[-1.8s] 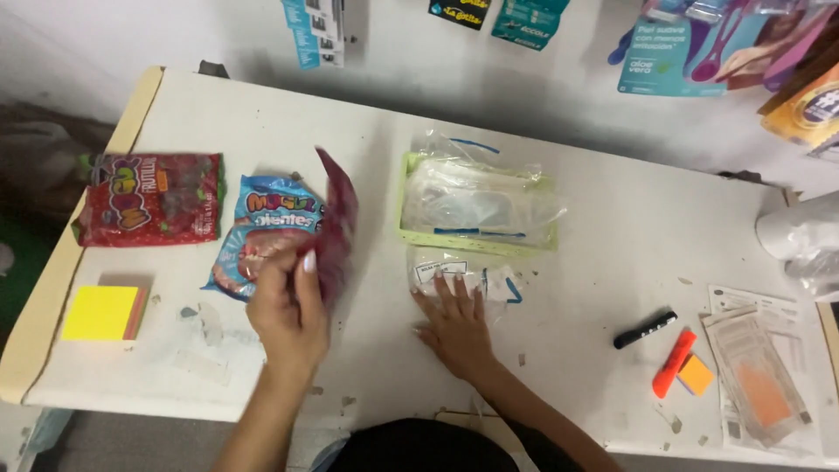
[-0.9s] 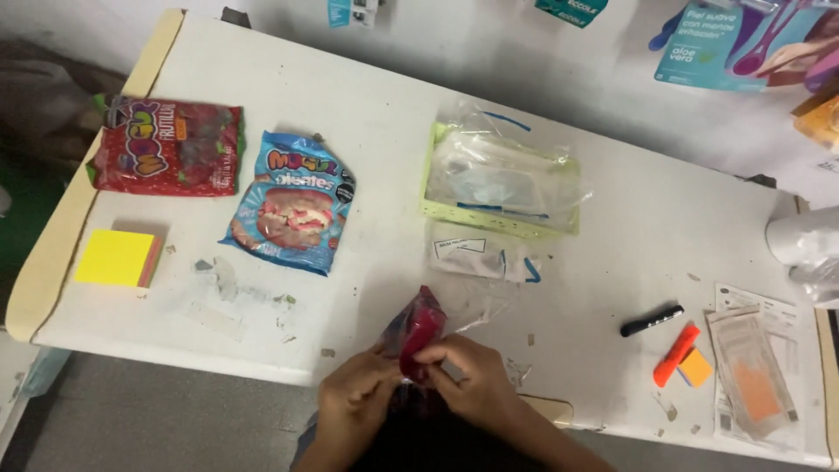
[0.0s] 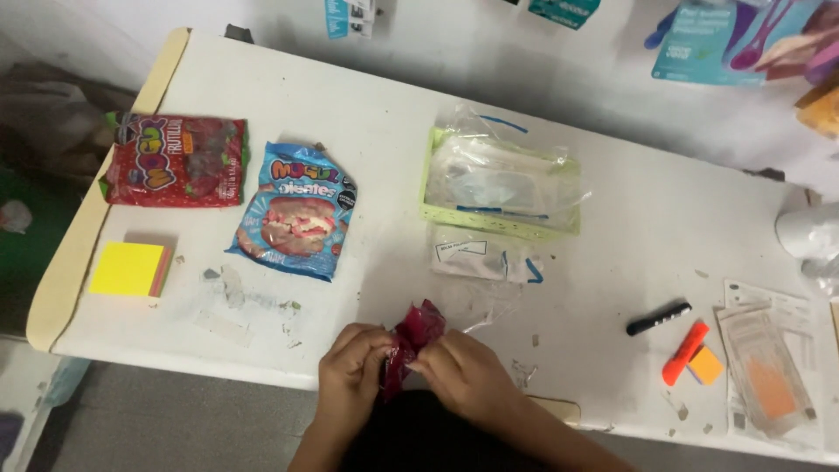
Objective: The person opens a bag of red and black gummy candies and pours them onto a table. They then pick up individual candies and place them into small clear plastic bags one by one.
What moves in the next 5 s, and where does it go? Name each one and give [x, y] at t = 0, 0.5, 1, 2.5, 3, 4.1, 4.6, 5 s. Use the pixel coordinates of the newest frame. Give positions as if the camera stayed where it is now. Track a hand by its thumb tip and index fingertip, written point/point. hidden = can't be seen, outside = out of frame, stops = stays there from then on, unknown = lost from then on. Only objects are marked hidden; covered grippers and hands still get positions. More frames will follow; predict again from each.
magenta gummy candy bag: [409, 344] [416, 343] [424, 330] [388, 318] [372, 306] [357, 279] [366, 285] [365, 288]
heap of red and black gummy candies: hidden hidden hidden hidden [390, 287] [396, 261] [401, 255] [402, 255]
left hand: [386, 342]/[396, 342] [399, 341]/[404, 355] [406, 345]/[412, 338] [394, 314]/[386, 312] [345, 299]/[337, 308] [353, 304]/[339, 289] [357, 325]/[357, 321] [371, 304]/[340, 306]
right hand: [412, 365]/[425, 366] [423, 350]/[437, 269] [443, 303]/[446, 290] [428, 272]/[415, 280] [471, 225]/[452, 236] [408, 313]/[418, 286] [420, 301]/[429, 304] [416, 305]/[419, 291]

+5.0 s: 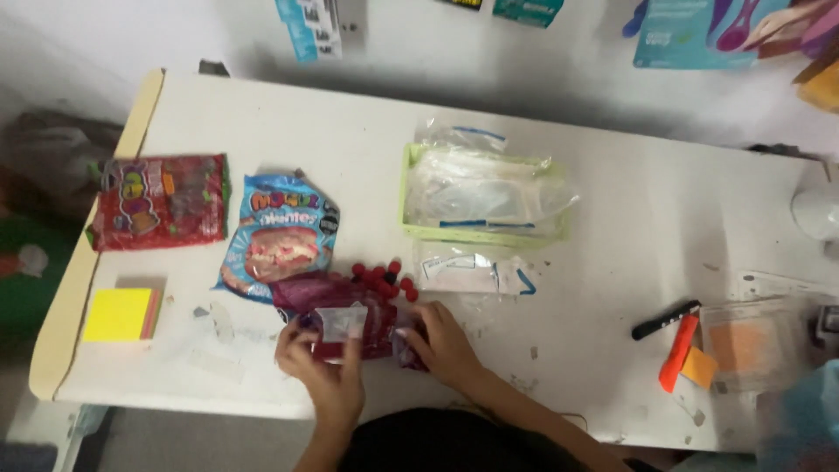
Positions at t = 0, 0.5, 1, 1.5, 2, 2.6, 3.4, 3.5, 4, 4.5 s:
magenta gummy candy bag: [347, 319] [346, 329] [351, 324] [366, 328] [365, 289] [384, 276] [391, 270] [397, 278] [397, 301] [411, 275]
heap of red and black gummy candies: [384, 281] [369, 283] [373, 278] [371, 277] [362, 285] [364, 295] [366, 299] [366, 296] [379, 297] [379, 297]
left hand: [353, 336]/[321, 342] [337, 347]/[318, 371] [364, 328]/[355, 319] [386, 345]/[371, 328] [389, 354]/[374, 316] [422, 327]/[354, 304] [417, 320]/[356, 291] [418, 320]/[356, 290] [436, 339]/[431, 307] [415, 280]/[402, 258]
right hand: [403, 331]/[407, 314] [400, 330]/[399, 308] [400, 335]/[404, 328] [402, 341]/[418, 313] [414, 302]/[409, 293] [420, 282]/[418, 267] [459, 324]/[445, 265] [458, 299]/[458, 295] [438, 332]/[449, 299] [445, 291]/[450, 273]

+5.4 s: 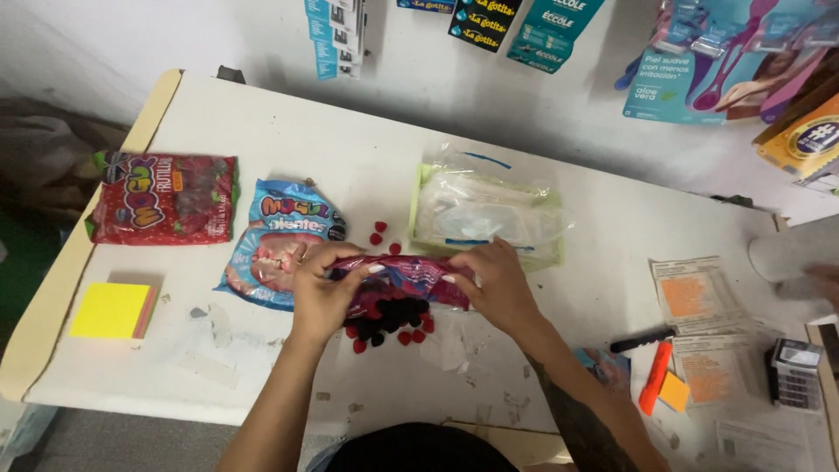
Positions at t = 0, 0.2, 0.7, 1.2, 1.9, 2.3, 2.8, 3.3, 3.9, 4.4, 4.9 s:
magenta gummy candy bag: [397, 279] [368, 276] [335, 266] [328, 269] [314, 259] [303, 153] stops
small clear plastic bag: [454, 346] [454, 346] [454, 346] [454, 346] [453, 327] [461, 328] [459, 353] [451, 370] [387, 377] [393, 385] [385, 393]
left hand: [377, 265]/[362, 259] [352, 262]/[331, 252] [310, 244]/[292, 239] [287, 246]/[270, 242] [245, 229]/[253, 233] [253, 153]/[238, 157] [266, 146]/[223, 137] [423, 387]/[448, 372] [384, 381]/[372, 359] [413, 396]/[412, 358] [411, 399]/[406, 374]
right hand: [448, 279]/[452, 265] [465, 280]/[465, 267] [464, 289]/[461, 280] [421, 270]/[423, 241] [438, 279]/[437, 262] [494, 298]/[491, 289] [485, 348]/[502, 349] [468, 350]/[464, 336] [432, 354]/[430, 346] [407, 386]/[400, 375] [393, 402]/[394, 401]

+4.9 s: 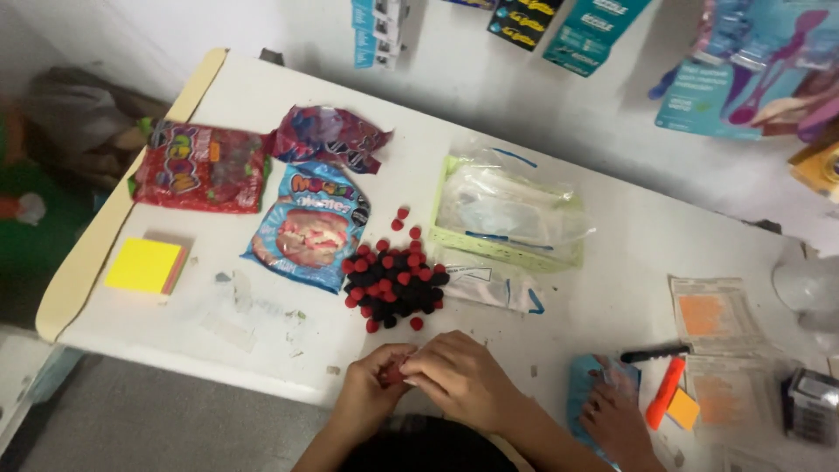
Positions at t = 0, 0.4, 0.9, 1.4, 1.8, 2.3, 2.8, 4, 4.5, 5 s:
small clear plastic bag: [393, 372] [382, 381] [346, 341] [347, 326] [348, 337] [360, 344] [346, 349] [334, 338] [338, 338] [340, 335]
left hand: [419, 379]/[417, 355] [398, 389]/[399, 367] [353, 348]/[360, 330] [350, 335]/[365, 318] [354, 342]/[364, 328] [368, 350]/[380, 332] [362, 360]/[374, 343] [354, 354]/[352, 328] [356, 360]/[356, 325] [359, 357]/[361, 308]
right hand: [406, 374]/[407, 372] [418, 303]/[406, 288] [414, 302]/[403, 287] [377, 307]/[382, 292] [369, 330]/[366, 314] [378, 337]/[374, 326] [339, 359]/[340, 346] [418, 321]/[407, 307] [400, 333]/[391, 322] [352, 358]/[358, 340]

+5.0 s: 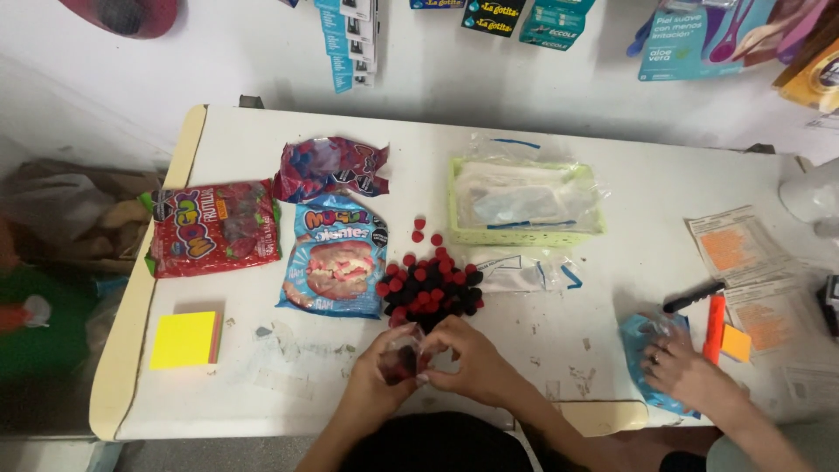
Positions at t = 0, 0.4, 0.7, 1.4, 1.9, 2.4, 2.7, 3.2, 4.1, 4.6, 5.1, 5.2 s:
small clear plastic bag: [400, 359] [406, 359] [408, 362] [396, 366] [402, 368] [402, 384] [403, 382] [401, 380] [408, 382] [390, 369] [402, 367] [399, 367]
left hand: [427, 377]/[414, 328] [423, 379]/[419, 323] [427, 375]/[428, 342] [413, 381]/[411, 347] [425, 386]/[418, 344] [429, 406]/[420, 379] [425, 401]/[420, 376] [420, 389]/[421, 370] [424, 399]/[422, 374] [408, 382]/[408, 360] [414, 382]/[417, 361] [406, 384]/[415, 365]
right hand: [421, 379]/[421, 360] [429, 372]/[429, 359] [431, 372]/[427, 355] [442, 344]/[439, 332] [400, 399]/[409, 366] [438, 337]/[433, 332] [438, 369]/[438, 363] [422, 353]/[431, 342] [427, 370]/[416, 358] [407, 319]/[413, 311] [428, 308]/[430, 298] [431, 299]/[430, 291]

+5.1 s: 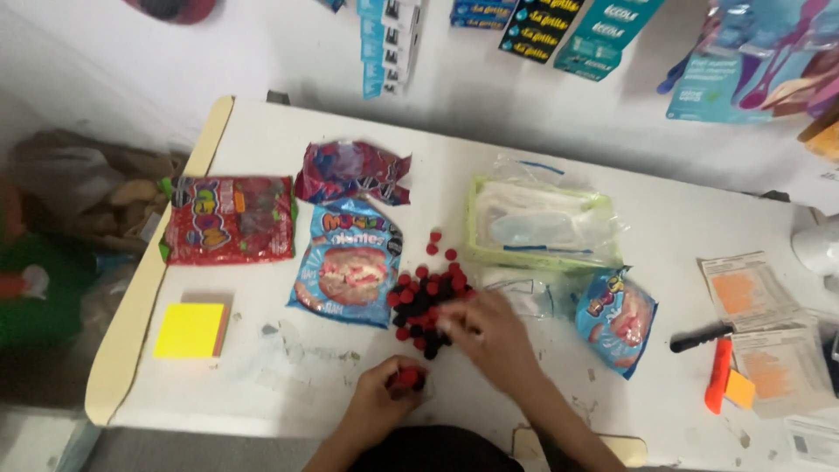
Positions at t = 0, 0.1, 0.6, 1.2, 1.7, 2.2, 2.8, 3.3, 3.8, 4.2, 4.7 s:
small clear plastic bag: [408, 380] [405, 381] [398, 374] [407, 377] [409, 381] [409, 379] [403, 380] [402, 364] [416, 340] [423, 332] [423, 332]
left hand: [419, 397]/[424, 376] [411, 399]/[422, 380] [414, 387]/[415, 370] [424, 390]/[424, 372] [423, 391]/[426, 373] [426, 390]/[428, 370] [425, 394]/[425, 371] [403, 393]/[399, 351] [411, 385]/[392, 334] [419, 360]/[400, 316] [417, 351]/[403, 315]
right hand: [443, 324]/[444, 314] [445, 314]/[444, 306] [425, 335]/[432, 322] [436, 322]/[439, 308] [443, 338]/[441, 335] [446, 328]/[445, 322] [415, 393]/[429, 386] [421, 344]/[420, 339] [545, 326]/[531, 295] [566, 315]/[568, 302] [534, 295]/[553, 282]

